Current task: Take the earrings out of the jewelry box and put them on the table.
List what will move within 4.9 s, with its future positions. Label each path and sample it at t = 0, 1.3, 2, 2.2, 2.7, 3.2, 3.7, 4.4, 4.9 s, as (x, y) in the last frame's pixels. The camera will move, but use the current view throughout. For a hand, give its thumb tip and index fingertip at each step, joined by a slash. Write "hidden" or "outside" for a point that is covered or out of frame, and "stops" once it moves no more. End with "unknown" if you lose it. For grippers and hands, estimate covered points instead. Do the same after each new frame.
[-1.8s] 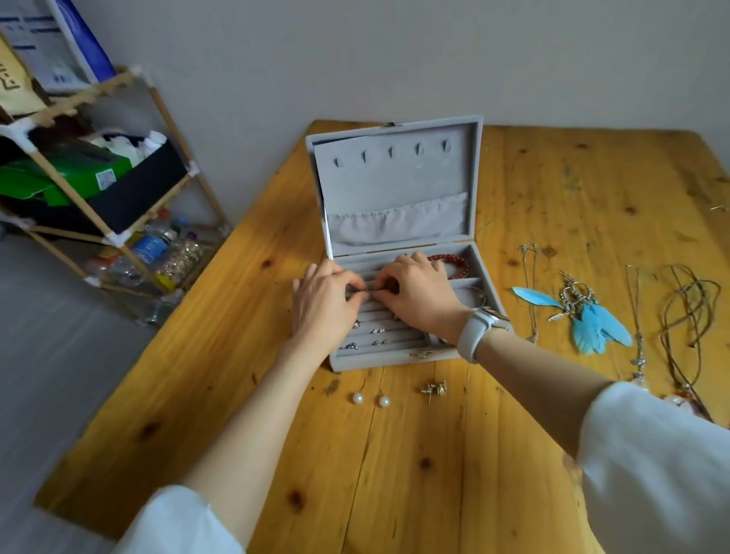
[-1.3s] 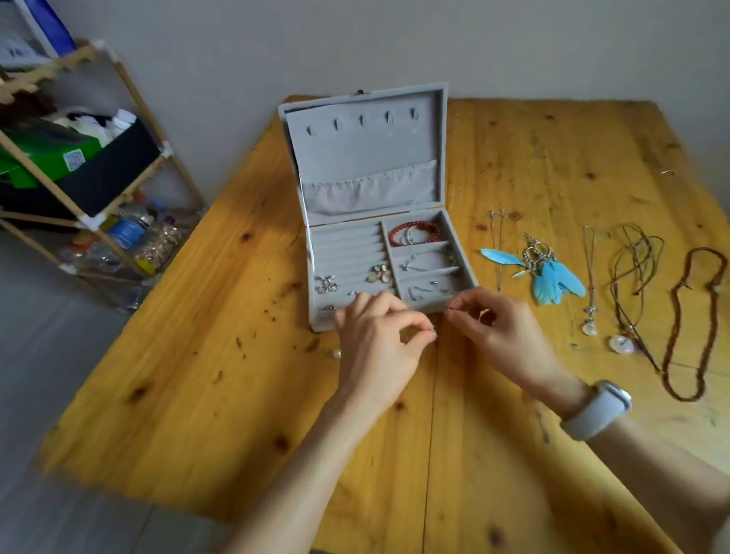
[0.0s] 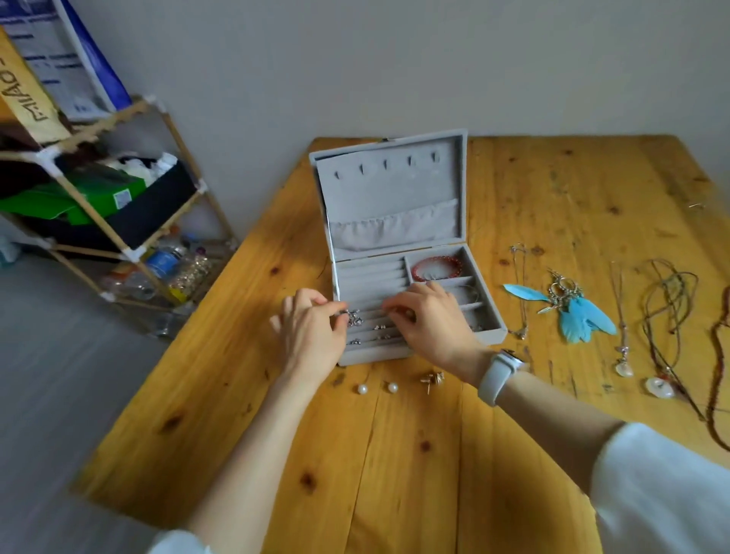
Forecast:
purple drop earring: (350, 318) (335, 429) stops
purple drop earring: (357, 320) (354, 425) stops
cream teardrop earring: (397, 311) (397, 311) (400, 306) (403, 306) (405, 354) (408, 426) (407, 441) stops
cream teardrop earring: (409, 311) (409, 311) hidden hidden hidden (452, 419) (422, 430) stops
small silver stud earring: (381, 327) (381, 327) (381, 327) (381, 327) (381, 327) (381, 327) (381, 327) (377, 327) (392, 369)
left hand: (342, 309)/(345, 297) (325, 419)/(329, 410) (392, 303)/(393, 285) (396, 304)/(401, 287) (406, 302)/(406, 297) (402, 428)/(399, 429) (397, 422)/(393, 428) (360, 319)/(365, 307) (378, 323)/(383, 318)
right hand: (388, 307)/(377, 300) (365, 415)/(365, 405) (411, 304)/(409, 293) (411, 305)/(411, 301) (436, 299)/(434, 305) (446, 410)/(442, 415) (417, 406)/(411, 403) (387, 322)/(370, 315) (395, 317)/(394, 318)

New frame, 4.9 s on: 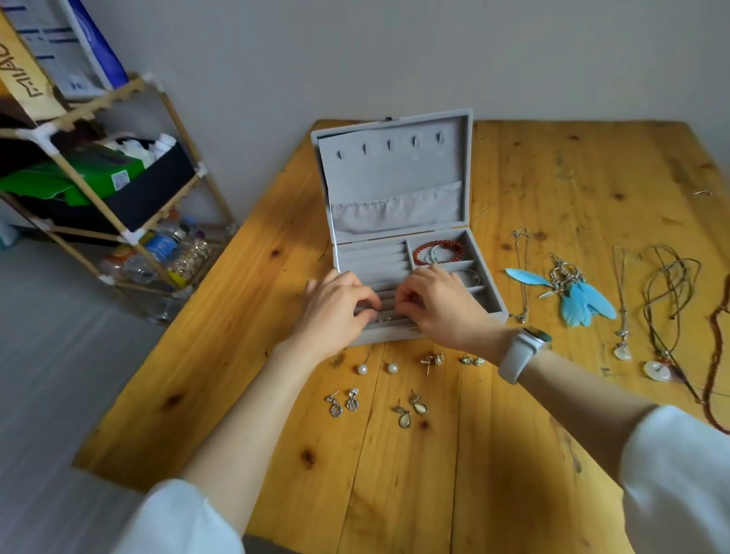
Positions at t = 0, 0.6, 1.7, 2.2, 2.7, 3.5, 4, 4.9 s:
small silver stud earring: hidden (366, 352) (345, 446) stops
small silver stud earring: (392, 350) (415, 415) hidden hidden hidden hidden (392, 449) (392, 449)
small silver stud earring: (355, 324) (355, 324) (355, 324) hidden hidden (388, 376) (408, 445) (402, 450)
left hand: (378, 305)/(383, 300) (365, 356)/(363, 358) (334, 359)/(328, 326) (346, 354)/(333, 310) (350, 356)/(332, 309) (349, 356)/(332, 308) (334, 361)/(334, 335) (349, 347)/(345, 319)
right hand: (396, 299)/(394, 300) (416, 418)/(417, 420) (366, 315)/(355, 305) (354, 312)/(349, 314) (360, 308)/(356, 308) (388, 368)/(388, 372) (411, 442)/(411, 440) (410, 342)/(396, 329)

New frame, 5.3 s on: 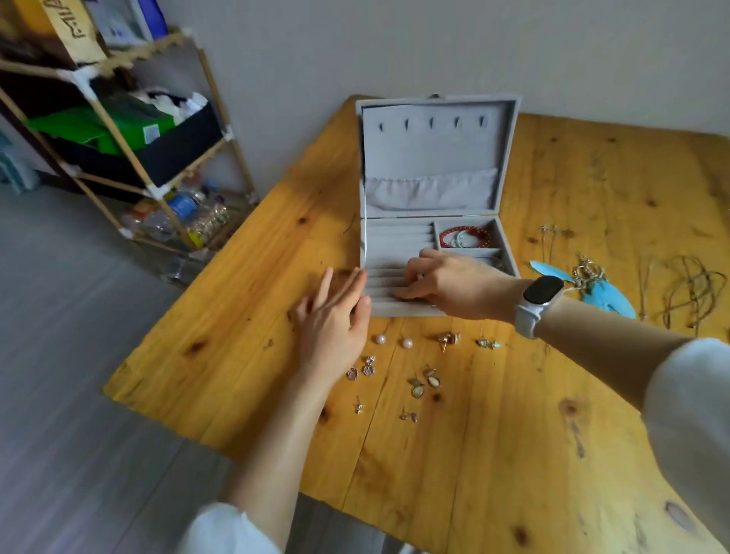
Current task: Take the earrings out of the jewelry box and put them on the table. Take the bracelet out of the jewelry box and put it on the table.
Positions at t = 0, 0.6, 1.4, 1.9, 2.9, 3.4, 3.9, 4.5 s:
small dark stud earring: hidden hidden (434, 312) (450, 413) stops
red bead bracelet: (465, 236) (465, 236) (465, 236) (465, 236) (464, 237) (476, 224) (579, 222) (715, 411)
pale cord bracelet with red beads: (464, 239) (464, 239) (464, 239) (464, 239) (464, 239) (474, 227) (570, 247) (612, 422)
left hand: (367, 295)/(367, 268) (369, 295)/(368, 264) (373, 299)/(367, 266) (372, 297)/(365, 263) (399, 260)/(364, 229) (400, 260)/(368, 228) (473, 246)/(467, 220) (603, 393)/(616, 402)
right hand: (415, 287)/(389, 285) (412, 288)/(391, 281) (434, 304)/(429, 305) (450, 397)/(443, 390) (485, 222)/(485, 214) (486, 212)/(483, 209) (594, 198)/(588, 200) (704, 379)/(693, 379)

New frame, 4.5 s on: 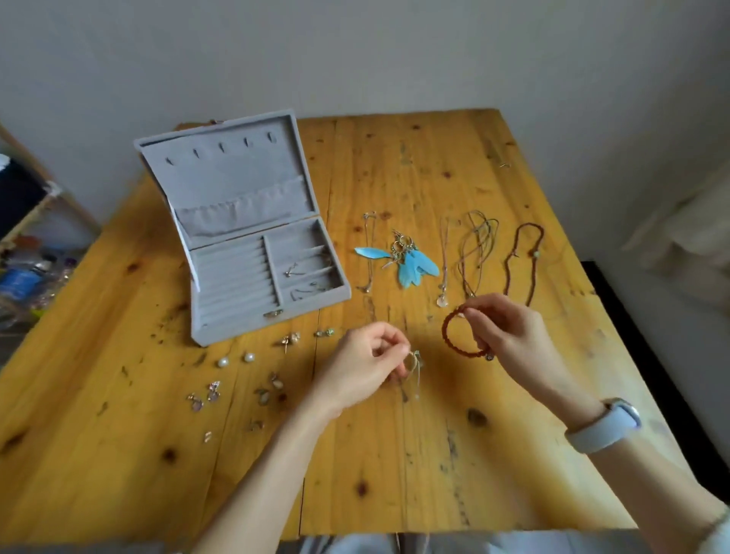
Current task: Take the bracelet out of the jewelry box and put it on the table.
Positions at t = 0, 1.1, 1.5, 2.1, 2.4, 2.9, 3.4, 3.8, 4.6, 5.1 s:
red bead bracelet: (469, 331) (448, 375) stops
pale cord bracelet with red beads: (409, 367) (393, 378) stops
thin gold chain bracelet: (306, 270) (306, 270) (309, 271) (347, 236) (365, 265) (383, 283) (485, 354) (538, 387) (547, 397) (547, 397)
thin silver chain bracelet: (310, 291) (310, 291) (310, 291) (310, 291) (310, 291) (318, 286) (407, 364) (519, 421) (509, 368) (490, 358)
left hand: (405, 344)/(411, 349) (324, 303)/(321, 279) (270, 269)/(264, 248) (281, 276)/(276, 260) (306, 287)/(308, 283) (306, 277)/(306, 282) (401, 328)/(402, 342) (535, 394)/(535, 403) (503, 360)/(512, 356) (481, 344)/(478, 343)
right hand: (463, 309)/(456, 311) (388, 298)/(377, 282) (321, 245)/(325, 240) (351, 206)/(349, 211) (367, 234)/(367, 239) (382, 250)/(380, 255) (476, 323)/(475, 333) (545, 354)/(535, 348) (568, 366)/(561, 365) (547, 335)/(539, 328)

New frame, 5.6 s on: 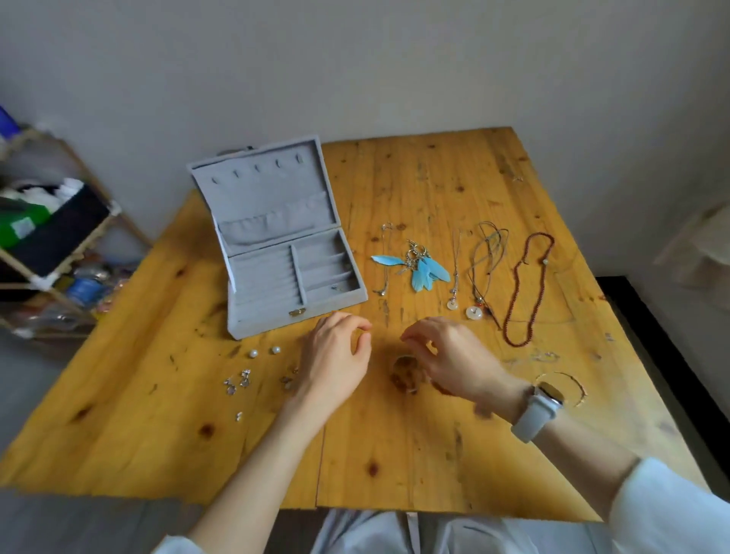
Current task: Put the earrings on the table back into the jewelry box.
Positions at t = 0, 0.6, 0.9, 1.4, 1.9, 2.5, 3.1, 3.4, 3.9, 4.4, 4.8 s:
pearl stud earring: (252, 353) (252, 353) (252, 353) (229, 294) hidden hidden hidden (237, 266) stops
pearl stud earring: (275, 350) (278, 348) (280, 322) (283, 280) (291, 252) (290, 254) (276, 253) (248, 260) stops
left hand: (360, 329)/(366, 323) (212, 372)/(215, 357) (242, 353)/(239, 345) (229, 296)/(228, 291) (233, 263)/(242, 271) (223, 265)/(236, 262) (233, 277)/(243, 255) (229, 281)/(219, 258) (230, 279)/(227, 267) stops
right hand: (403, 336)/(394, 332) (265, 344)/(259, 334) (266, 332)/(264, 326) (278, 271)/(282, 276) (289, 251)/(288, 247) (291, 256)/(287, 252) (276, 251)/(276, 248) (251, 256)/(246, 256) stops

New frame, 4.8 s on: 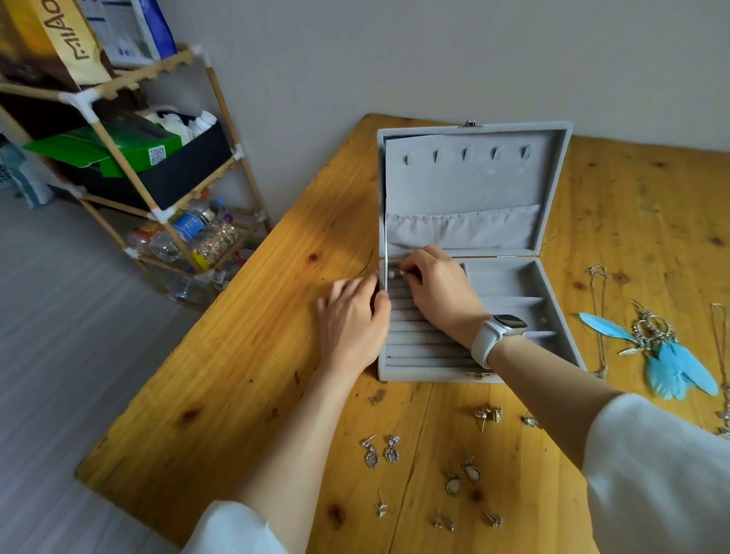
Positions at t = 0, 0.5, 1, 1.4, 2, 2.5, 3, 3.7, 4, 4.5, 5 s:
crystal stud earring: (484, 414) (484, 414) (482, 414) (480, 399) (435, 293) (429, 274) stops
crystal stud earring: (495, 414) (495, 414) (495, 415) (518, 411) (502, 311) (490, 297) (464, 274) (435, 274) stops
left hand: (382, 288)/(378, 268) (379, 288)/(371, 267) (467, 414)/(472, 404) (479, 405)/(481, 394) (441, 302)/(449, 282) (431, 280)/(424, 265) (422, 292)/(424, 255) (404, 308)/(401, 271) (405, 307)/(399, 271) (402, 308)/(404, 278) (523, 426)/(528, 398)
right hand: (411, 267)/(405, 264) (440, 279)/(419, 258) (503, 427)/(502, 398) (524, 410)/(520, 401) (496, 309)/(502, 305) (496, 288)/(491, 279) (469, 269)/(462, 261) (440, 270)/(434, 267) (442, 268)/(434, 267) (530, 326)/(514, 314) (550, 429)/(540, 411)

